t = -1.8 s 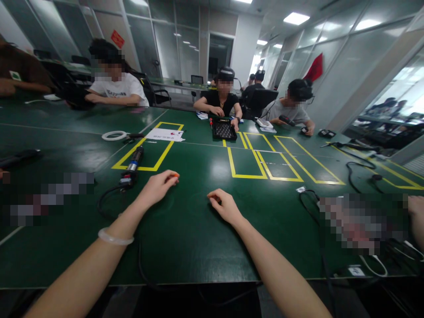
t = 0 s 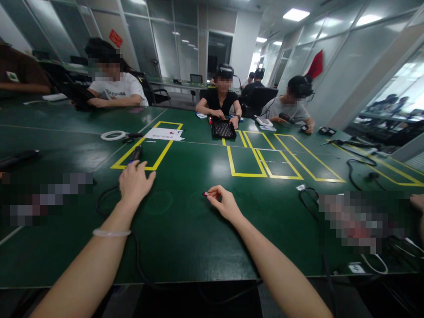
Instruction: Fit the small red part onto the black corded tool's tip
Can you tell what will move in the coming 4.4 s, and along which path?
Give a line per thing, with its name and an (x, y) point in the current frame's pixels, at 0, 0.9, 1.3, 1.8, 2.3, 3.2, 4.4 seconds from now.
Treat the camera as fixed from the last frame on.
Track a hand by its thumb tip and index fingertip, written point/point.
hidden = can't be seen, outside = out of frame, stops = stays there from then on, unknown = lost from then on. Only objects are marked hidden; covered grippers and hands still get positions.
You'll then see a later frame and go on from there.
black corded electric screwdriver: (133, 163) (156, 171) (189, 178) (201, 183) (200, 183) (172, 171) (138, 166)
left hand: (155, 173)/(146, 164) (164, 182)/(154, 174) (192, 195)/(187, 181) (202, 203)/(201, 187) (203, 201)/(199, 185) (174, 184)/(166, 172) (142, 177)/(133, 177)

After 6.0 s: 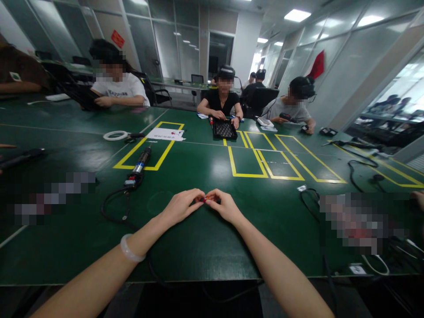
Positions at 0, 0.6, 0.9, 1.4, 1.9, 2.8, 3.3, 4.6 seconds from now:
black corded electric screwdriver: (138, 168) (138, 168) (138, 167) (160, 170) (203, 181) (205, 183) (194, 176) (131, 166)
left hand: (203, 203)/(205, 200) (192, 186)/(192, 188) (147, 176)/(134, 170) (167, 186)/(158, 178) (202, 201)/(199, 184) (206, 200)/(203, 183) (192, 192)/(192, 176) (136, 178)/(128, 178)
right hand: (206, 201)/(206, 199) (207, 200)/(206, 197) (208, 199)/(207, 196) (208, 199)/(207, 197) (210, 198)/(210, 195) (208, 199)/(206, 199) (214, 196)/(211, 195) (214, 196)/(210, 197)

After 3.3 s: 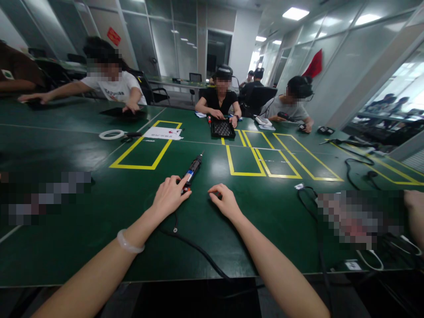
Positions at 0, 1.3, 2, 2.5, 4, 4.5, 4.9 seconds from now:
black corded electric screwdriver: (190, 175) (127, 165) (125, 167) (125, 167) (128, 162) (130, 166) (169, 171)
small red part: hidden hidden (164, 178) (197, 204) (203, 194) stops
left hand: (189, 191)/(190, 175) (132, 177)/(125, 177) (165, 179)/(166, 177) (198, 203)/(204, 186) (150, 174)/(141, 165) (141, 181)/(129, 176) (173, 188)/(167, 176)
right hand: (211, 195)/(208, 194) (211, 195)/(207, 196) (210, 195)/(207, 196) (200, 207)/(198, 204) (205, 198)/(204, 194) stops

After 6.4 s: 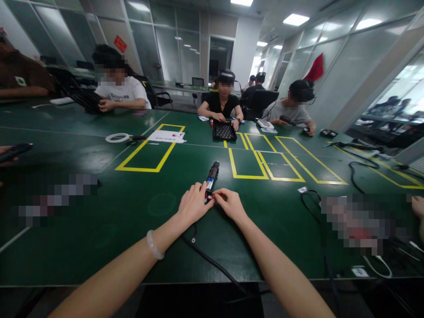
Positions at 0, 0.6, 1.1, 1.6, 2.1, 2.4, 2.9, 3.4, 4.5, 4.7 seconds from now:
black corded electric screwdriver: (210, 183) (170, 171) (139, 166) (140, 168) (140, 168) (140, 168) (140, 168) (138, 168) (208, 182) (210, 184)
small red part: (211, 196) hidden hidden (159, 173) (205, 204) (212, 196) stops
left hand: (212, 199)/(207, 184) (171, 185)/(165, 174) (142, 180)/(135, 172) (160, 174)/(160, 173) (208, 197)/(212, 187) (209, 200)/(214, 194) (208, 198)/(209, 196) (144, 177)/(132, 171) (208, 203)/(205, 186) (209, 204)/(208, 185)
right hand: (216, 196)/(212, 195) (218, 196)/(213, 193) (217, 196)/(213, 195) (216, 197)/(212, 196) (208, 205)/(206, 200) (214, 194)/(211, 199) (209, 200)/(210, 197) (210, 200)/(210, 197) stops

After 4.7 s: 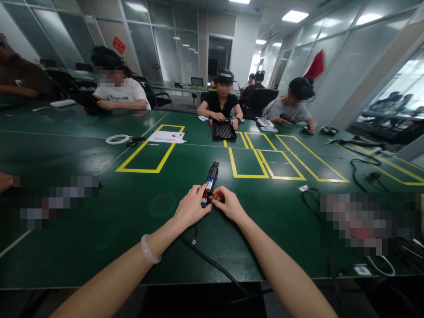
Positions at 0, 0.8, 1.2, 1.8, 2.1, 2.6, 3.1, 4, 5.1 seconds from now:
black corded electric screwdriver: (210, 184) (210, 183) (194, 179) (144, 169) (140, 169) (140, 169) (140, 169) (140, 169) hidden
small red part: (211, 199) (211, 197) hidden hidden hidden (159, 174) (208, 201) (209, 196) (209, 197)
left hand: (210, 204)/(209, 185) (212, 200)/(209, 186) (195, 194)/(192, 179) (146, 180)/(139, 172) (143, 182)/(136, 178) (160, 175)/(160, 174) (209, 196)/(214, 187) (209, 199)/(209, 198) unknown

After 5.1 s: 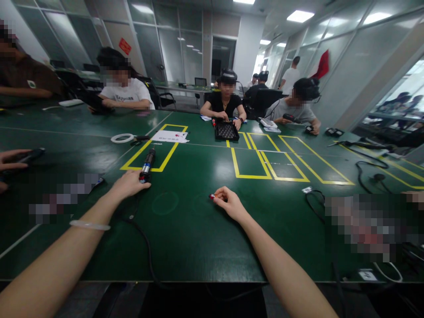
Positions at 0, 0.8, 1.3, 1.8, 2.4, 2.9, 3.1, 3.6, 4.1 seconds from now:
black corded electric screwdriver: hidden (209, 184) (210, 184) (210, 183) (173, 174) (149, 167) stops
small red part: (211, 196) (213, 198) (211, 199) (211, 198) hidden hidden hidden (194, 189) (211, 197)

